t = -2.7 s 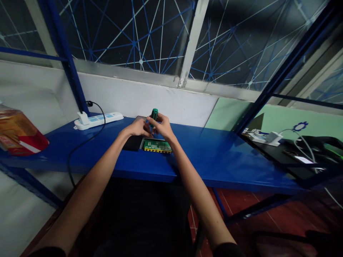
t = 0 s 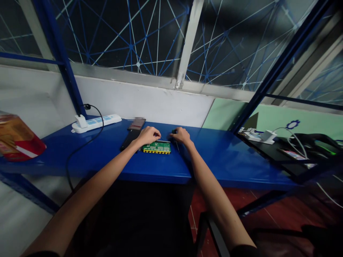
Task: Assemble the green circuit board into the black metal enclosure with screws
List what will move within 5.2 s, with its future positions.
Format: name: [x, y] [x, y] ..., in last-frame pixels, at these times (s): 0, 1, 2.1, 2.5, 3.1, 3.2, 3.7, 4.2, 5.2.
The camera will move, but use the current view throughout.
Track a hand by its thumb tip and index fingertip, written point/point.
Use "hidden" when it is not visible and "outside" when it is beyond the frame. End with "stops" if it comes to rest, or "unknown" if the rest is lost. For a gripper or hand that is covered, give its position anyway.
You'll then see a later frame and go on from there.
green circuit board with yellow ports: [157, 148] [156, 147] [157, 130] [157, 122] [160, 123] [160, 124] [156, 123] stops
left hand: [159, 137]/[161, 138] [146, 147]/[148, 138] [147, 135]/[146, 115] [145, 125]/[148, 113] [151, 129]/[151, 120] [151, 128]/[152, 122] [149, 122]/[146, 126] [151, 124]/[148, 130] [151, 132]/[150, 119]
right hand: [171, 134]/[175, 133] [168, 133]/[174, 134] [165, 138]/[172, 129] [164, 128]/[170, 119] [166, 129]/[173, 117] [170, 128]/[173, 121] [165, 130]/[168, 125] [168, 127]/[170, 124] [166, 129]/[168, 130]

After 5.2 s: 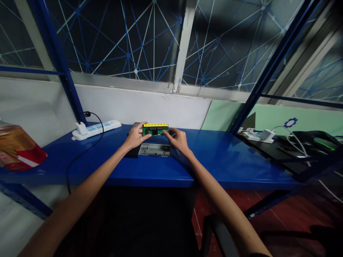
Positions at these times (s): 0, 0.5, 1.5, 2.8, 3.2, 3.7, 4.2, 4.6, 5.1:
green circuit board with yellow ports: [155, 129] [156, 129] [157, 130] [156, 129] [156, 129] [156, 134] [156, 148] [156, 151] [156, 151]
right hand: [164, 132]/[167, 134] [165, 131]/[168, 133] [167, 130]/[167, 127] [164, 136]/[168, 126] [164, 136]/[168, 124] [163, 140]/[166, 129] [162, 153]/[167, 145] [162, 157]/[167, 146] [162, 158]/[166, 145]

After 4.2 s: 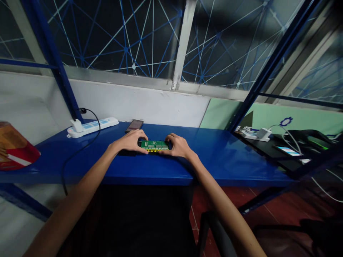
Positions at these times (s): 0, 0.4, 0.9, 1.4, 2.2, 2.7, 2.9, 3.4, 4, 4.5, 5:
green and black screwdriver: [169, 140] [169, 140] [169, 140] [169, 140] [171, 137] [178, 128] [178, 127] [175, 127] stops
left hand: [148, 153]/[148, 142] [147, 157]/[148, 145] [148, 156]/[150, 144] [149, 155]/[152, 142] [154, 156]/[159, 144] [154, 155]/[159, 145] [154, 155]/[160, 141] [151, 133]/[153, 134] [151, 133]/[153, 136] [151, 134]/[152, 138] [153, 138]/[154, 137]
right hand: [160, 151]/[166, 143] [160, 156]/[165, 144] [160, 156]/[164, 143] [165, 139]/[170, 135] [165, 138]/[170, 139] [178, 122]/[180, 125] [180, 122]/[181, 125] [177, 124]/[178, 125] [176, 124]/[177, 125] [176, 124]/[177, 125] [177, 122]/[179, 124]

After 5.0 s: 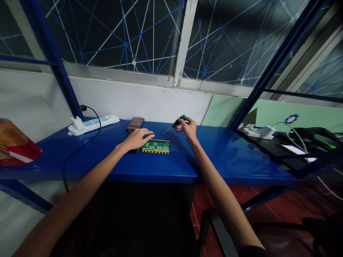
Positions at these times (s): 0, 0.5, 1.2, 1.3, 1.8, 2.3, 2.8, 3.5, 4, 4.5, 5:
green and black screwdriver: [176, 124] [172, 124] [171, 124] [171, 124] [173, 123] [180, 122] [174, 124] [173, 123] [170, 121] stops
left hand: [154, 135]/[155, 134] [156, 139]/[156, 136] [154, 137]/[155, 138] [154, 137]/[155, 138] [153, 138]/[153, 138] [155, 140]/[156, 142] [156, 142]/[158, 143] stops
right hand: [178, 119]/[180, 121] [176, 118]/[177, 120] [174, 118]/[176, 121] [174, 119]/[176, 121] [177, 117]/[178, 120] [183, 114]/[183, 117] [173, 119]/[175, 118] [170, 121]/[173, 119] [168, 119]/[168, 109] [166, 119]/[166, 109] [169, 122]/[169, 110]

